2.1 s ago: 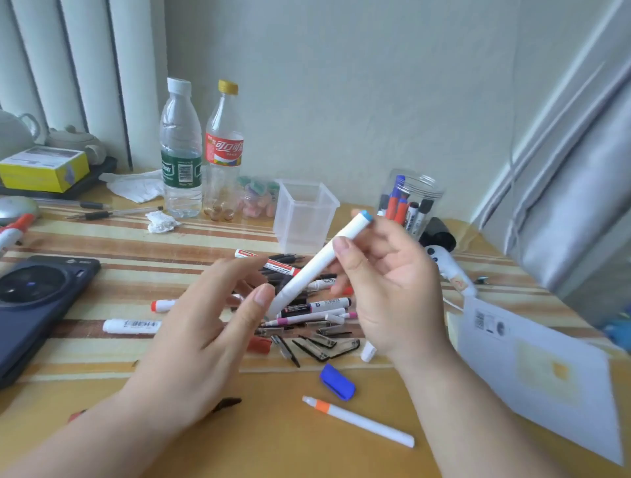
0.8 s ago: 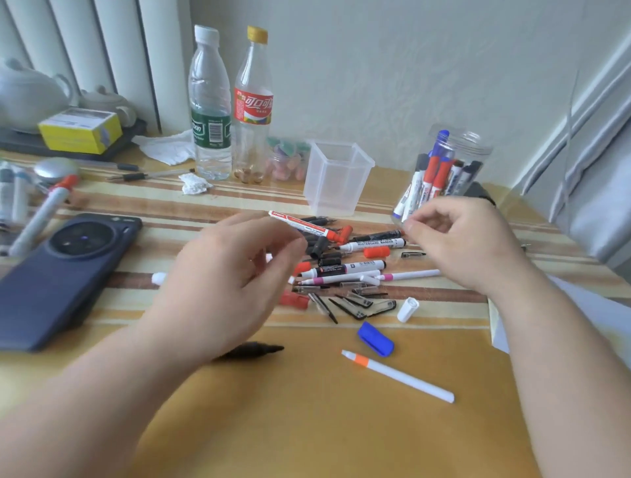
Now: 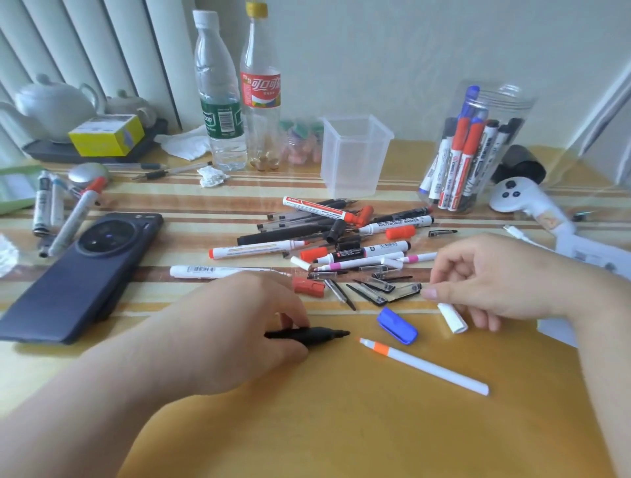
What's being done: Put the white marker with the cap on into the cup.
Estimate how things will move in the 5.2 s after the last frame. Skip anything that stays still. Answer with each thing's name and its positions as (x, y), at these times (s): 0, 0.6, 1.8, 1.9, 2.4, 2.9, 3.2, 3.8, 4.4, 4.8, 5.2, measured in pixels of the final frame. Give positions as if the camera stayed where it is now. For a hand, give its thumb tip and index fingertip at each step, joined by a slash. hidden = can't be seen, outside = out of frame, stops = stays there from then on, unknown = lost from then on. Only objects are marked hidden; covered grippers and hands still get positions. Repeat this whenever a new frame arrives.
white marker with black lettering: (219, 273) (241, 275) (302, 245) (303, 246) (308, 252) (317, 262) (317, 259) (342, 222) (387, 204) outside hidden
large white cap: (453, 317) (412, 263) (396, 207) (393, 210) hidden (376, 218) (363, 221) (389, 200) (338, 239) (511, 51) hidden
left hand: (318, 344)/(313, 327) (246, 276)/(250, 263) (307, 273)/(295, 255) (306, 273)/(294, 254) (313, 277)/(301, 258) (329, 280)/(321, 261) (326, 275)/(317, 264) (277, 225)/(290, 212) (310, 235)/(317, 222) (309, 248)/(309, 261) (278, 224)/(286, 231)
right hand: (420, 293)/(438, 292) (423, 276)/(416, 254) (421, 217)/(384, 218) (423, 220)/(385, 222) (416, 238)/(406, 224) (380, 264)/(371, 257) (376, 252)/(361, 256) (391, 237)/(381, 213) (429, 168)/(442, 140) outside (509, 79)/(502, 119)

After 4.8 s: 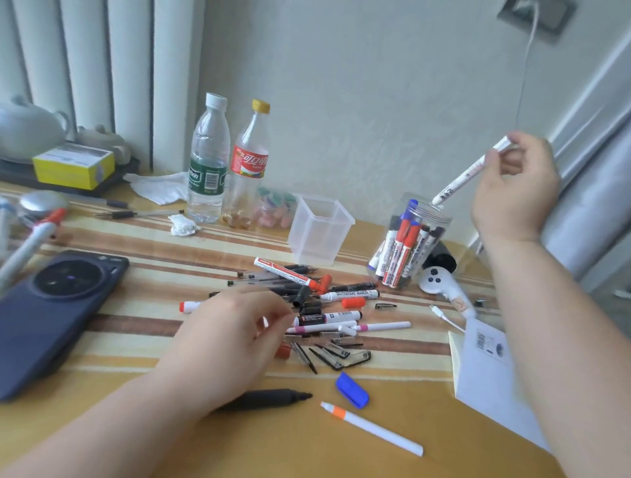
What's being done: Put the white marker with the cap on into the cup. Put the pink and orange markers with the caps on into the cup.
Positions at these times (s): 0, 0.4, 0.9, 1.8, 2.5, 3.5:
slim white marker with pink band: (321, 327) (321, 327) (321, 327) (321, 327) (320, 335) (341, 314)
small white cap: hidden (270, 325) (270, 325) hidden hidden (290, 300)
left hand: (289, 314)/(289, 325) (263, 289)/(270, 296) (217, 270)/(240, 269) (261, 318)/(284, 319) (271, 313)/(283, 302) (280, 307)/(275, 277)
right hand: (500, 150)/(506, 135) (437, 201)/(431, 226) (362, 292)/(358, 291) (329, 327)/(313, 325) (314, 331)/(311, 331) (329, 307)/(316, 303)

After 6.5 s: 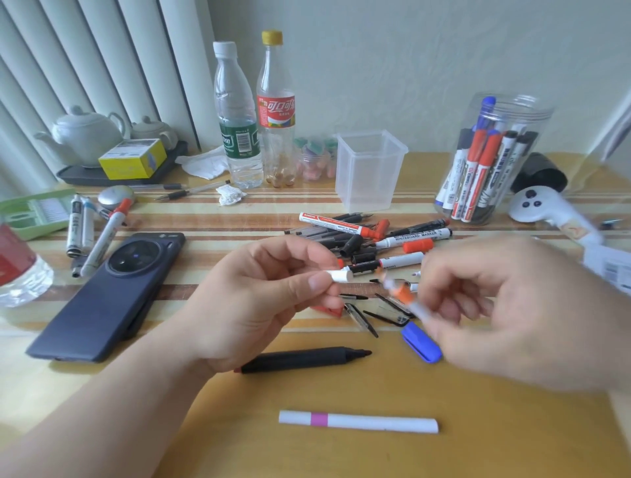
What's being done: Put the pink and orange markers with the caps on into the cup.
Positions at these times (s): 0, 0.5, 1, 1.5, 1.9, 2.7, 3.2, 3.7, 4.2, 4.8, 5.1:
slim white marker with pink band: (483, 274) (483, 274) (483, 274) (483, 274) (483, 274) (483, 274) (448, 263) (423, 275) (408, 250) (377, 265) (371, 273)
slim white marker with orange band: (424, 313) (404, 275) (408, 283) (407, 276) (405, 280) (353, 385) (362, 391) stops
small white cap: (338, 276) (319, 253) (324, 261) (326, 268) (326, 270) (303, 381) (301, 387) stops
small white cap: hidden hidden hidden hidden hidden (421, 289) (421, 289) (421, 289) (392, 252) (306, 231) (309, 232)
left hand: (334, 283)/(334, 268) (309, 263)/(308, 239) (314, 269)/(316, 245) (313, 258)/(339, 258) (314, 259)/(368, 239) (314, 258)/(321, 255) (317, 262)/(324, 259) (329, 281)/(339, 279) (352, 279)/(355, 266) (307, 237)/(322, 230) (308, 241)/(323, 231)
right hand: (426, 346)/(428, 336) (423, 289)/(409, 289) (421, 301)/(414, 296) (399, 275)/(387, 273) (397, 278)/(388, 275) (343, 386)/(363, 382) (457, 267)/(438, 259) (421, 282)/(426, 283) (399, 259)/(396, 260) (380, 267)/(371, 278) (382, 279)/(372, 295)

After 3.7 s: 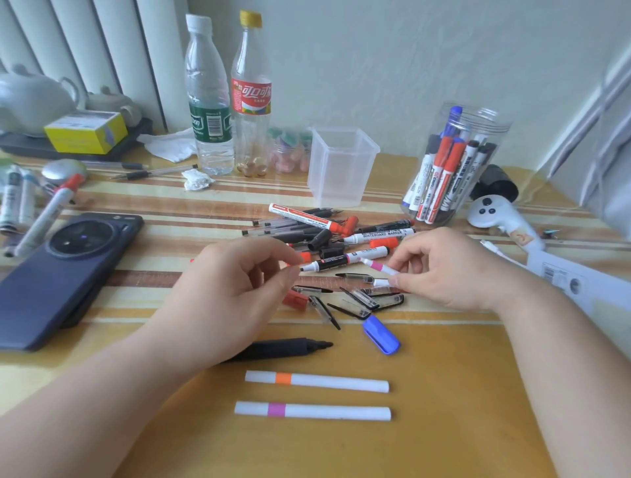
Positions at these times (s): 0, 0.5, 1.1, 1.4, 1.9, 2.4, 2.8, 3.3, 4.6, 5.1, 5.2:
slim white marker with pink band: (317, 411) (317, 411) (317, 411) (317, 411) (317, 411) (317, 411) (317, 411) (317, 411) (317, 411) (341, 359) (346, 349)
slim white marker with pink band: (386, 270) (372, 243) (335, 254) (329, 262) (327, 256) (316, 256) (309, 249) (310, 255) hidden hidden hidden
slim white marker with orange band: (320, 381) (320, 381) (320, 381) (320, 381) (320, 381) (320, 381) (320, 381) (320, 381) (320, 381) (329, 337) (331, 328)
small white cap: (250, 408) (250, 408) (250, 408) (250, 408) (250, 408) (250, 408) (250, 408) (250, 408) (250, 408) (297, 330) (306, 314)
small white cap: (260, 377) (260, 377) (260, 377) (260, 377) (260, 377) (260, 377) (260, 377) (260, 377) (260, 377) (284, 314) (288, 302)
small white cap: (382, 284) (358, 245) (274, 217) (277, 219) (293, 238) (287, 237) (279, 229) (285, 236) hidden hidden hidden
left hand: (295, 271)/(304, 270) (317, 269)/(321, 257) (274, 224)/(290, 218) (275, 228)/(291, 219) (274, 221)/(310, 239) (273, 215)/(311, 221) (263, 208)/(298, 216) (277, 212)/(307, 224) (301, 255)/(281, 292) stops
right hand: (384, 277)/(389, 278) (364, 252)/(362, 254) (346, 257)/(336, 268) (347, 269)/(336, 285) (336, 263)/(320, 259) (327, 263)/(314, 268) (321, 256)/(308, 260) (324, 257)/(313, 275) unknown

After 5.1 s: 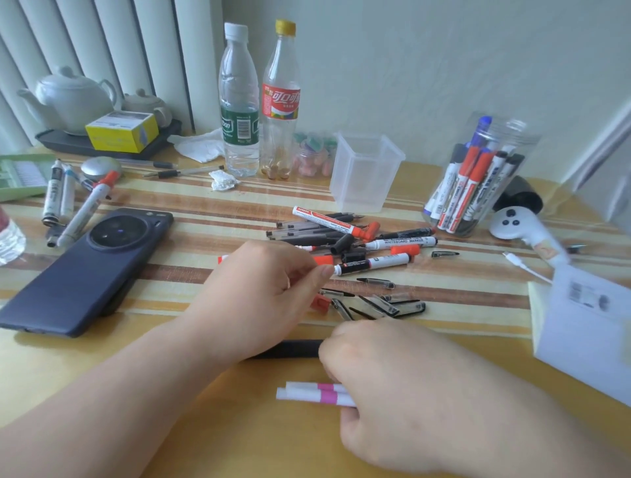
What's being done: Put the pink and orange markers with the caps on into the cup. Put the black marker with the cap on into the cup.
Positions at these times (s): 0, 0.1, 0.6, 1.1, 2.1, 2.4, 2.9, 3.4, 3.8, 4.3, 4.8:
slim white marker with pink band: (370, 358) (375, 348) (399, 303) (553, 40) hidden hidden hidden hidden hidden hidden hidden
slim white marker with pink band: hidden hidden (382, 273) (561, 23) hidden hidden hidden hidden hidden hidden hidden
slim white marker with orange band: (355, 339) (358, 330) (371, 283) (550, 25) hidden hidden hidden hidden hidden hidden hidden
small white cap: (327, 326) (337, 312) (384, 241) outside hidden hidden hidden hidden hidden hidden hidden
small white cap: (310, 315) (315, 303) (340, 246) outside hidden hidden hidden hidden hidden hidden hidden
small white cap: hidden hidden (365, 235) outside hidden hidden hidden hidden hidden hidden hidden
black marker with red end: (291, 349) (291, 349) (291, 349) (291, 349) (291, 349) (291, 349) (291, 349) (291, 349) (320, 348) (297, 305) (278, 247)
left hand: (330, 259)/(309, 289) (330, 261)/(309, 292) (328, 218)/(304, 260) (443, 164)/(429, 190) (420, 150)/(404, 180) (418, 151)/(405, 182) (426, 159)/(414, 185) (405, 182)/(383, 207) (330, 359)/(316, 330) (313, 311)/(305, 293) (301, 245)/(300, 243)

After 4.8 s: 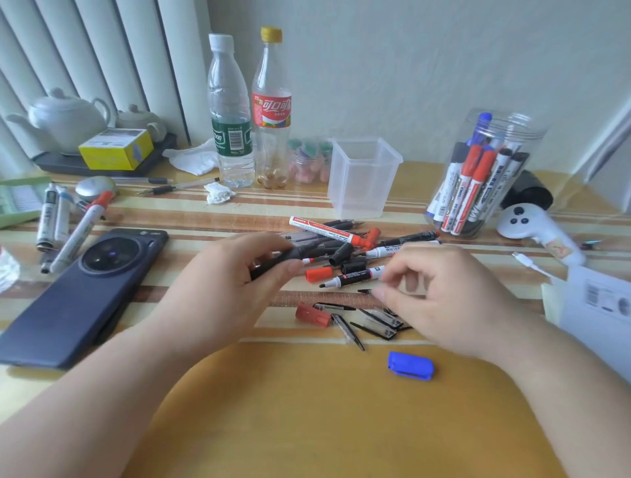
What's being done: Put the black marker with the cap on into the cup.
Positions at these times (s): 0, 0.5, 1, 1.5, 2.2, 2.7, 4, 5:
black marker with red end: (273, 264) (289, 271) (305, 272) (311, 281) (309, 291) (262, 248) (299, 287) (325, 340)
black cap: (354, 265) (369, 261) (389, 255) (372, 268) (357, 282) (384, 291) (371, 302) hidden
black cap: (341, 254) (341, 254) (341, 254) (341, 254) (341, 254) (341, 254) (361, 274) (368, 343)
left hand: (296, 262)/(295, 258) (328, 267)/(322, 256) (332, 271)/(331, 260) (338, 282)/(344, 266) (348, 288)/(355, 282) (287, 244)/(280, 258) (333, 284)/(338, 276) unknown
right hand: (373, 292)/(387, 292) (338, 270)/(357, 267) (401, 253)/(379, 243) (381, 267)/(370, 272) (365, 279)/(364, 282) (386, 303)/(394, 295) (370, 273)/(367, 267) (345, 356)/(360, 339)

